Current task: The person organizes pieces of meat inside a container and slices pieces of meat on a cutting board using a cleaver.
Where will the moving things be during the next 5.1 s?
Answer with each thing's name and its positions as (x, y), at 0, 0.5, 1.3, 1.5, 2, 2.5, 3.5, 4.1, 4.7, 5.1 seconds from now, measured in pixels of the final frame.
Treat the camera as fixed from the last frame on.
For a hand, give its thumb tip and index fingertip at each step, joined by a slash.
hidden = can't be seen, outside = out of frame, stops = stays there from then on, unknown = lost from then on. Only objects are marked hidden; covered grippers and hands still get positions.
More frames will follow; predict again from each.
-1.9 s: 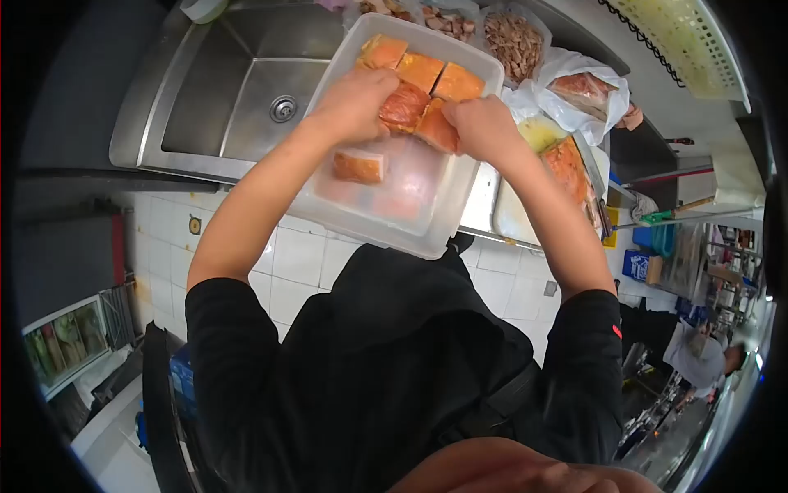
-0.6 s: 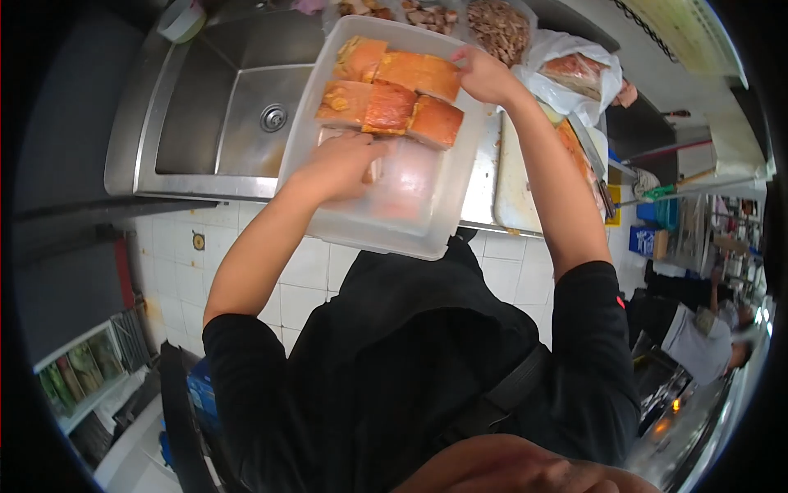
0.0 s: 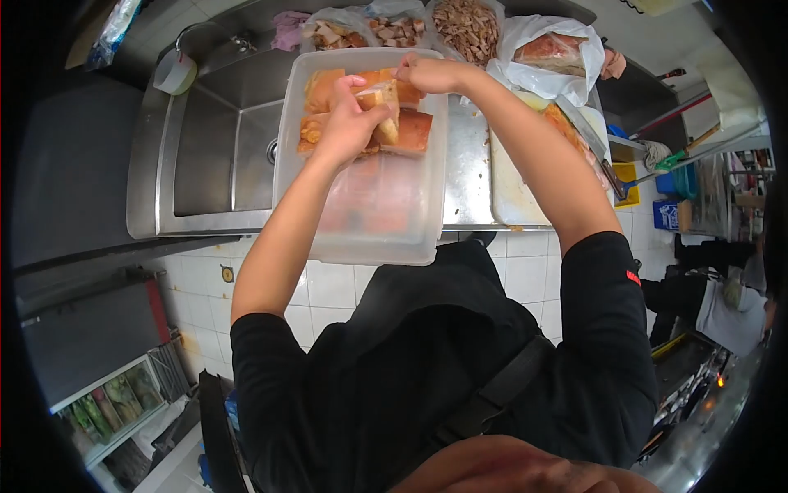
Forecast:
translucent plastic container: (361, 158) (361, 156) (373, 161) (373, 161) (373, 161) (373, 161) (373, 161) (373, 161) (377, 156) (366, 133)
small pork belly block: (379, 104) (422, 101) (424, 96) (425, 95) (426, 92) (429, 91) (426, 85) (425, 92) (423, 96) (422, 70)
left hand: (389, 107)/(364, 85) (425, 90)/(409, 64) (409, 108)/(415, 82) (421, 113)/(438, 73) (415, 104)/(417, 54) (418, 105)/(422, 65) (419, 100)/(413, 62) (416, 97)/(410, 73) (411, 100)/(414, 82) (290, 180)/(280, 169)
right hand: (391, 72)/(409, 81) (369, 62)/(397, 66) (420, 93)/(430, 76) (425, 89)/(434, 82) (419, 73)/(429, 73) (425, 70)/(436, 76) (429, 69)/(433, 65) (415, 75)/(423, 60) (417, 82)/(431, 62) (465, 178)/(464, 165)

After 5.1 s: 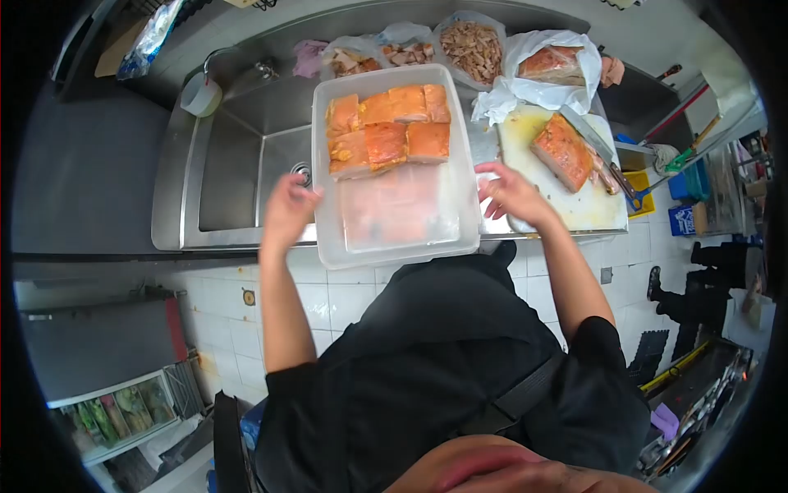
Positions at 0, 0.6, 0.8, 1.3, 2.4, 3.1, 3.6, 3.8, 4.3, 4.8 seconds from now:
black-handled cleaver: (590, 139) (590, 139) (590, 139) (595, 140) (572, 148) (563, 150) (561, 148) (562, 148) (569, 160) (564, 167)
large pork belly slab: (563, 152) (563, 152) (563, 152) (563, 152) (546, 175) (566, 172) stops
left hand: (316, 188)/(307, 179) (300, 170)/(291, 161) (389, 178)/(382, 165) (559, 153)/(550, 136) (529, 151)/(519, 160) (553, 162)/(558, 152) (556, 155)/(558, 151) stops
right hand: (478, 181)/(478, 173) (485, 177)/(480, 170) (536, 181)/(533, 171) (625, 179)/(629, 172) (605, 180)/(602, 174) (593, 188)/(591, 179) (591, 189)/(587, 180) (592, 192)/(589, 183) (598, 198)/(594, 184) (586, 201)/(584, 193)

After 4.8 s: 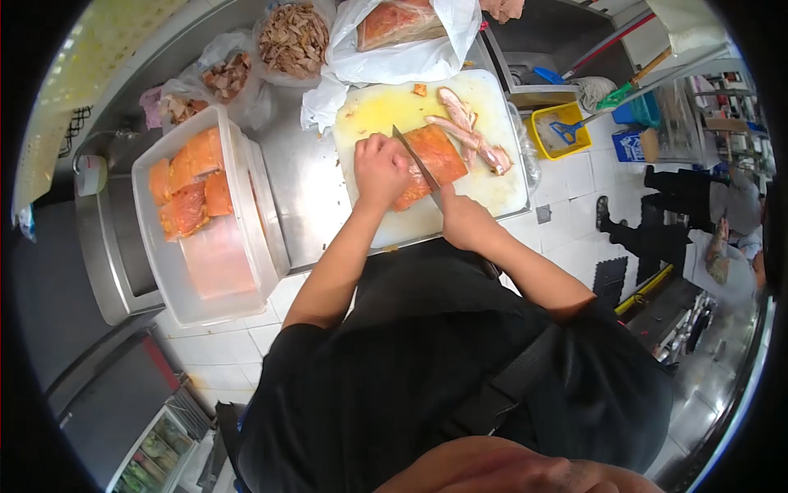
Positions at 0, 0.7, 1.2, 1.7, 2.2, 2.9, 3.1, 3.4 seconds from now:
black-handled cleaver: (417, 160) (461, 138) (487, 132) (488, 112) (423, 156) (366, 165) (371, 169) (382, 180)
large pork belly slab: (427, 163) (428, 139) stops
thick pork belly portion: hidden (402, 161) (358, 163) (637, 64) (372, 177) stops
left hand: (395, 156)/(398, 150) (420, 177)/(391, 145) (361, 174)/(340, 157) (652, 282)/outside (370, 201)/(350, 166) (364, 182)/(363, 169) stops
right hand: (445, 205)/(444, 194) (479, 195)/(485, 177) (504, 180)/(508, 156) (504, 161)/(508, 138) (465, 195)/(457, 174) (417, 210)/(414, 195) (417, 208)/(414, 195) (421, 217)/(417, 199)

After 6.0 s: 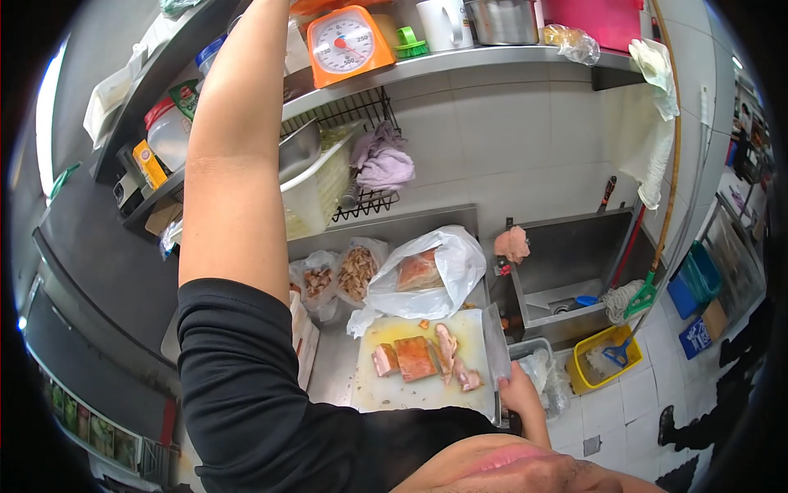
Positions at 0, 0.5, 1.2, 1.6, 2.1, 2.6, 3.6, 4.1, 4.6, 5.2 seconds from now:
black-handled cleaver: hidden hidden (442, 364) (389, 378) (374, 374) (375, 377) (436, 338) (470, 336) (513, 334) (506, 335)
thick pork belly portion: hidden hidden (356, 363) (372, 391) (375, 385) (375, 388) (350, 379) (291, 97) hidden hidden

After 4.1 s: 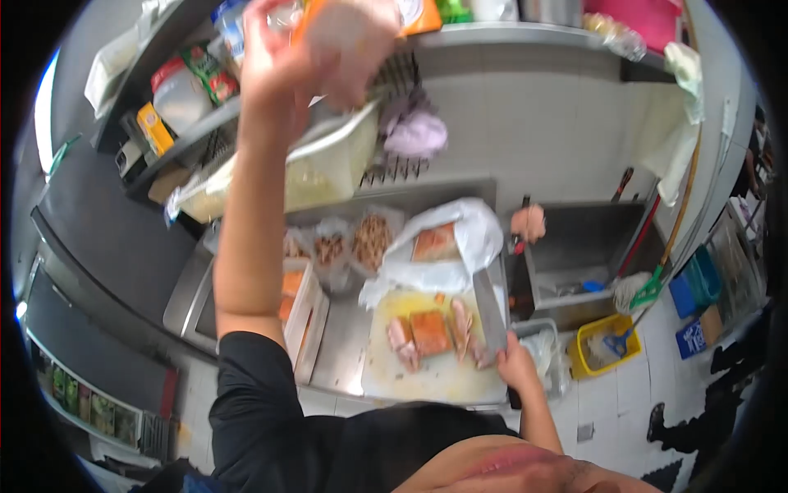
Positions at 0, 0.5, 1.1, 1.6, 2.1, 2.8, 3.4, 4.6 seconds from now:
black-handled cleaver: (490, 313) (532, 314) (524, 314) (527, 335) (465, 348) (383, 357) (369, 354) (471, 311)
thick pork belly portion: (348, 43) hidden hidden hidden hidden (369, 372) (371, 374) (338, 315)
left hand: (325, 46)/outside outside outside outside unknown
right hand: (499, 351)/(507, 335) (532, 354)/(539, 344) (528, 355)/(535, 343) (523, 376)/(533, 366) unknown

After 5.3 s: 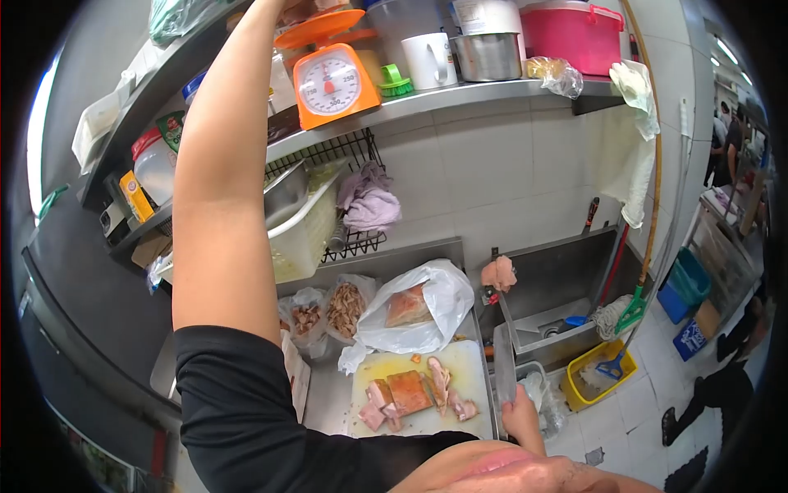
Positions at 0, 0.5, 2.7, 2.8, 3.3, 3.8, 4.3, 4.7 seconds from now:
black-handled cleaver: (504, 366) (511, 354) (404, 379) (376, 383) (254, 400) (371, 398) (456, 381) (469, 401)
thick pork belly portion: hidden hidden hidden (185, 331) (235, 386) (241, 392) stops
small skin-on pork offcut: (379, 393) (379, 393) (379, 393) (379, 393) (379, 393) (379, 393) (383, 390) (369, 374)
left hand: outside (333, 10)/(334, 21) (142, 312)/(148, 272) (179, 326)/(174, 307) (239, 391)/(225, 381) (246, 397)/(235, 390) (380, 403)/(373, 374) (381, 380)/(364, 361)
right hand: (505, 403)/(511, 392) (516, 394)/(521, 383) (435, 402)/(437, 391) (414, 394)/(412, 387) (270, 411)/(274, 406) (311, 401)/(309, 395) (475, 410)/(478, 410) (490, 426)/(494, 424)

